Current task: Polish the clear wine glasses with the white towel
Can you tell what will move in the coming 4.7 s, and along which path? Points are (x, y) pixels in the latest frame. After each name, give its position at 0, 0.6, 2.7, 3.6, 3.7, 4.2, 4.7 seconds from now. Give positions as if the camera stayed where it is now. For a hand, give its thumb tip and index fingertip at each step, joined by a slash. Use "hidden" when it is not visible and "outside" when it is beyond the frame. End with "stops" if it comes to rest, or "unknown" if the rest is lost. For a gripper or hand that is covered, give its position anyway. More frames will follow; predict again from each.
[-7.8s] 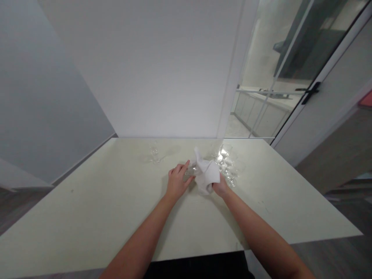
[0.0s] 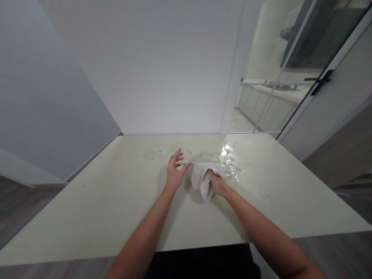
white towel: (202, 178) (211, 179) (210, 183) (211, 183) (211, 183) (213, 183) (207, 185)
clear wine glass: (184, 160) (197, 178) (195, 179) (196, 179) (196, 179) (198, 178) (187, 163)
left hand: (191, 164)/(181, 150) (203, 188)/(207, 169) (206, 182)/(201, 175) (208, 183)/(203, 174) (208, 183)/(203, 174) (208, 187)/(203, 174) (193, 167)/(184, 158)
right hand: (206, 170)/(202, 172) (201, 180)/(199, 174) (203, 180)/(199, 180) unknown

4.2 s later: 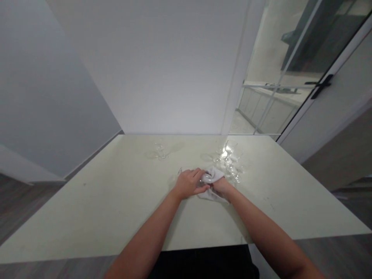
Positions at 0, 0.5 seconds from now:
clear wine glass: (199, 178) (188, 163)
left hand: (209, 187)/(204, 174) (195, 167)/(186, 158)

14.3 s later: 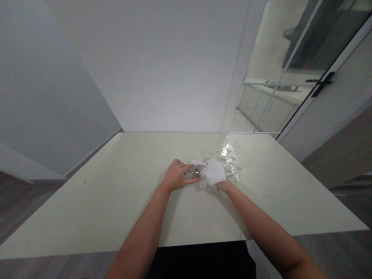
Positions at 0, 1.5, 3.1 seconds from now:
clear wine glass: (195, 172) (203, 175) (201, 176)
left hand: (199, 181)/(193, 170) (204, 180)/(203, 169) (205, 175)/(200, 175)

